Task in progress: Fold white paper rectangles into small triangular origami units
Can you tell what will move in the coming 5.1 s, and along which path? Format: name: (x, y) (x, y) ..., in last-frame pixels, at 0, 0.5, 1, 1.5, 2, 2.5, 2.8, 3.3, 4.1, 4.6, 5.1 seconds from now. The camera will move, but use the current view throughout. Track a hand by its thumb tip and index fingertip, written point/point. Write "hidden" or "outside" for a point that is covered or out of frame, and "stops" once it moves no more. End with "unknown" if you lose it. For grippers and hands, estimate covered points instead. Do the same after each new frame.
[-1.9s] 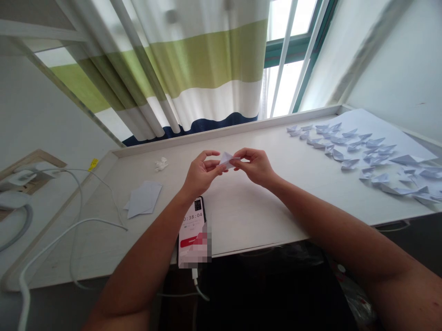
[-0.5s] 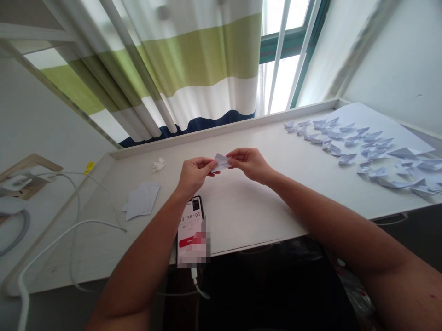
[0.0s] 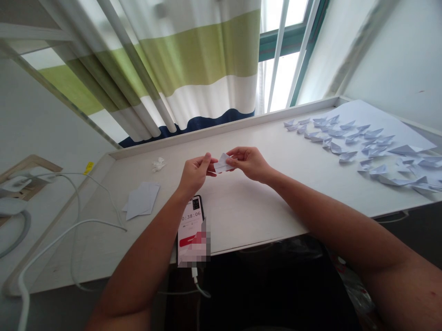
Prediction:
left hand: (216, 152)/(218, 163) (226, 165)/(218, 163) (224, 165)/(221, 157) (221, 164)/(221, 158) (223, 166)/(227, 160) (224, 166)/(226, 162) (229, 168)/(228, 167) (219, 156)/(222, 161) (223, 160)/(221, 167) (221, 158)/(217, 158) (223, 160)/(219, 159)
right hand: (222, 161)/(223, 159) (225, 158)/(223, 155) (221, 166)/(222, 162) (222, 163)/(223, 159) (221, 163)/(223, 155) (220, 163)/(220, 159) (222, 164)/(224, 168) (217, 164)/(225, 168) (222, 160)/(223, 165) (222, 159)/(225, 160) (223, 157)/(225, 161)

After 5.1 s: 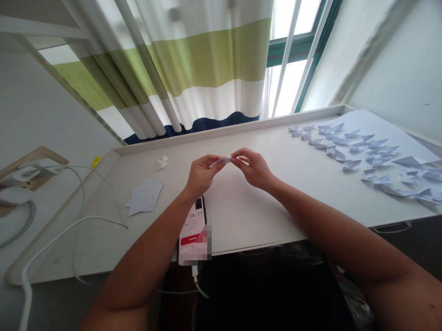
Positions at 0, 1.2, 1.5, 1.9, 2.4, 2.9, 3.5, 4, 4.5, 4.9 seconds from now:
left hand: (229, 161)/(224, 161) (228, 165)/(223, 162) (225, 159)/(214, 157) (224, 160)/(215, 159) (223, 159)/(220, 161) (224, 158)/(220, 157) (223, 160)/(223, 161) (232, 168)/(228, 165) (230, 167)/(228, 161) (229, 170)/(231, 165)
right hand: (228, 158)/(230, 162) (224, 166)/(228, 170) (229, 157)/(233, 163) (227, 161)/(226, 163) (228, 160)/(228, 164) (229, 158)/(227, 162) (232, 153)/(230, 152) (227, 163)/(228, 158) (226, 165)/(227, 160) (228, 168)/(226, 164)

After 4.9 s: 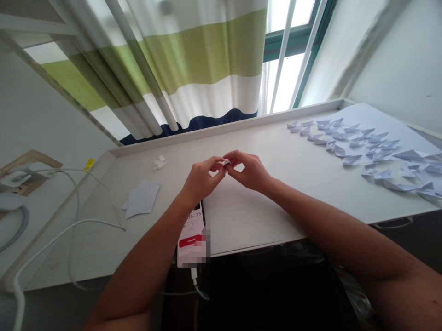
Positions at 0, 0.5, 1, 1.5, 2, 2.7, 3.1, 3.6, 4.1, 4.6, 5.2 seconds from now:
left hand: (227, 169)/(228, 164) (223, 163)/(225, 161) (228, 165)/(218, 156) (227, 162)/(224, 158) (232, 166)/(230, 172) (231, 166)/(231, 170) (225, 161)/(224, 160) (227, 163)/(228, 163) (233, 168)/(235, 168) (231, 164)/(225, 161) (227, 161)/(222, 161)
right hand: (225, 166)/(223, 163) (229, 166)/(226, 156) (225, 163)/(223, 159) (222, 159)/(226, 165) (223, 162)/(226, 168) (234, 147)/(229, 157) (223, 169)/(219, 165) (222, 174)/(224, 169) (223, 162)/(230, 166) stops

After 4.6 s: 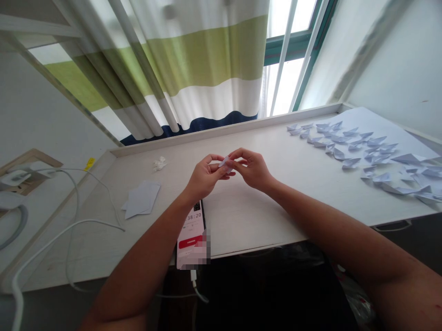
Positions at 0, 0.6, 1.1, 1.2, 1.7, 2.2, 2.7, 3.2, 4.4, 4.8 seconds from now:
left hand: (233, 166)/(226, 162) (228, 163)/(223, 163) (225, 160)/(222, 158) (225, 160)/(223, 157) (228, 164)/(226, 161) (230, 167)/(229, 167) (229, 165)/(222, 158) (228, 163)/(224, 163) (221, 157)/(217, 155) (222, 158)/(213, 158)
right hand: (224, 161)/(229, 163) (225, 160)/(228, 161) (228, 153)/(229, 156) (229, 154)/(229, 155) (228, 155)/(227, 160) (228, 156)/(227, 161) (226, 155)/(225, 161) (223, 161)/(225, 167) (224, 171)/(213, 163) (225, 173)/(215, 166)

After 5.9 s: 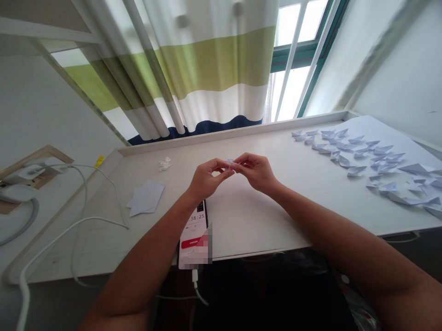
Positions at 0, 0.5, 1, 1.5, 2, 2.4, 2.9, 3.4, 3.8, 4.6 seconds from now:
left hand: (237, 172)/(232, 169) (232, 163)/(224, 166) (234, 166)/(225, 162) (236, 169)/(228, 170) (234, 164)/(223, 167) (234, 170)/(234, 163) (233, 170)/(234, 165) (234, 174)/(234, 163) (228, 169)/(229, 169) (229, 163)/(225, 164)
right hand: (228, 166)/(233, 166) (230, 165)/(234, 166) (228, 164)/(231, 168) (227, 168)/(230, 174) (227, 167)/(228, 171) (228, 168)/(233, 170) (230, 166)/(233, 167) (230, 169)/(230, 171) (223, 170)/(225, 170) (230, 167)/(226, 168)

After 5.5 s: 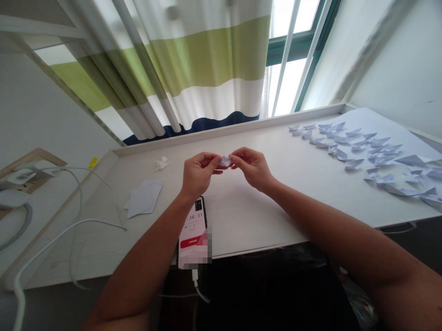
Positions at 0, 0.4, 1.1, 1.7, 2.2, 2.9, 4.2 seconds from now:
left hand: (225, 156)/(221, 158) (231, 165)/(227, 159) (230, 163)/(225, 161) (229, 164)/(220, 164) (226, 166)/(221, 159) (232, 165)/(229, 170) (234, 172)/(230, 171)
right hand: (228, 155)/(231, 160) (230, 155)/(231, 155) (225, 164)/(234, 158) (228, 160)/(231, 157) (227, 162)/(230, 158) (225, 163)/(228, 156) (230, 165)/(229, 169)

